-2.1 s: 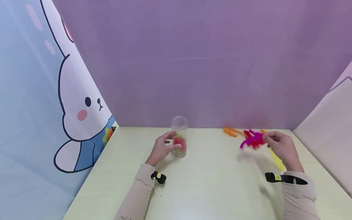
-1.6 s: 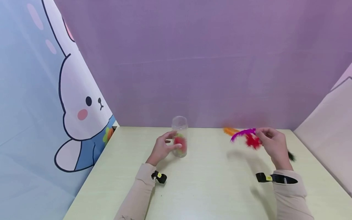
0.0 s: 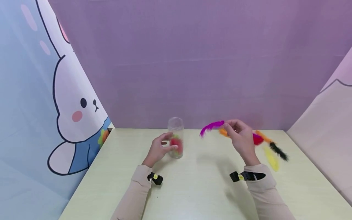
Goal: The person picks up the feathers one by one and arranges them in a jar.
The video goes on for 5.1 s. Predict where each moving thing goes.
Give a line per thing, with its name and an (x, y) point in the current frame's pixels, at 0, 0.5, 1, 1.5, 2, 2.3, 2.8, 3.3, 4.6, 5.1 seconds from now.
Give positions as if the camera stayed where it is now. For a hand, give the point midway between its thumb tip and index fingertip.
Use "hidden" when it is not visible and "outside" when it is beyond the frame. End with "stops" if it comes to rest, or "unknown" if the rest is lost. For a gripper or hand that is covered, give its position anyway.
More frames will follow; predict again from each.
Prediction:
magenta feather: (211, 126) (198, 117) (189, 114) (185, 118) (183, 121) (181, 124) (180, 127) (177, 144) stops
right hand: (223, 124) (210, 115) (199, 111) (192, 115) (188, 118) (186, 119) (183, 122) (184, 123) (259, 139) (280, 156)

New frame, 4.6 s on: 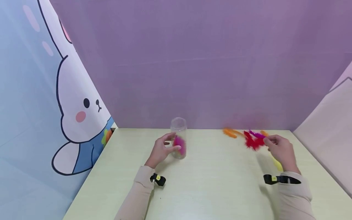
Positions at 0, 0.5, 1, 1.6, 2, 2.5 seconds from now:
yellow feather: (277, 163) (277, 163) (277, 162) (269, 160) (273, 143) (273, 139)
right hand: (264, 139) (286, 158) (287, 177) (284, 172) (282, 154) (286, 144)

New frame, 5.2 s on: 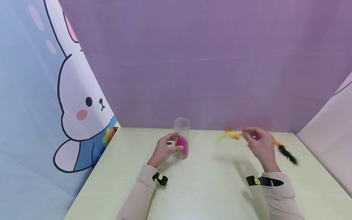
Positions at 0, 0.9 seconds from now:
yellow feather: (228, 134) (207, 114)
right hand: (242, 132) (225, 112)

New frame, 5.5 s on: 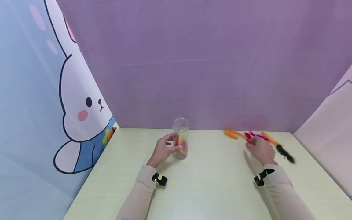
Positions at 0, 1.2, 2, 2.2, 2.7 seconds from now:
broad red feather: hidden (257, 143) (255, 141) (253, 139) (249, 133)

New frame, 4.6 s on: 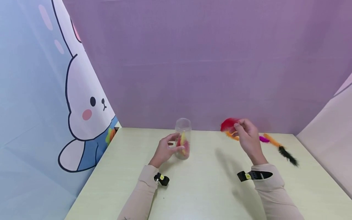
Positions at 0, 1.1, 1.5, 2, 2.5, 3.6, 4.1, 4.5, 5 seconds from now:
broad red feather: hidden (206, 114) (198, 113) (192, 117) (192, 119) (185, 143) stops

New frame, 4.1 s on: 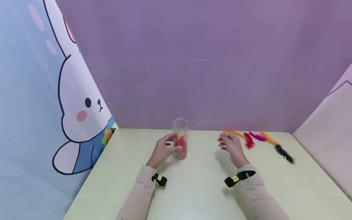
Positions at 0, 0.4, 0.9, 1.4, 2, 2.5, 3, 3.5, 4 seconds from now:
right hand: (219, 136) (234, 140) (245, 145) (247, 148) (249, 150) (250, 150) (255, 149) (254, 149) (251, 145)

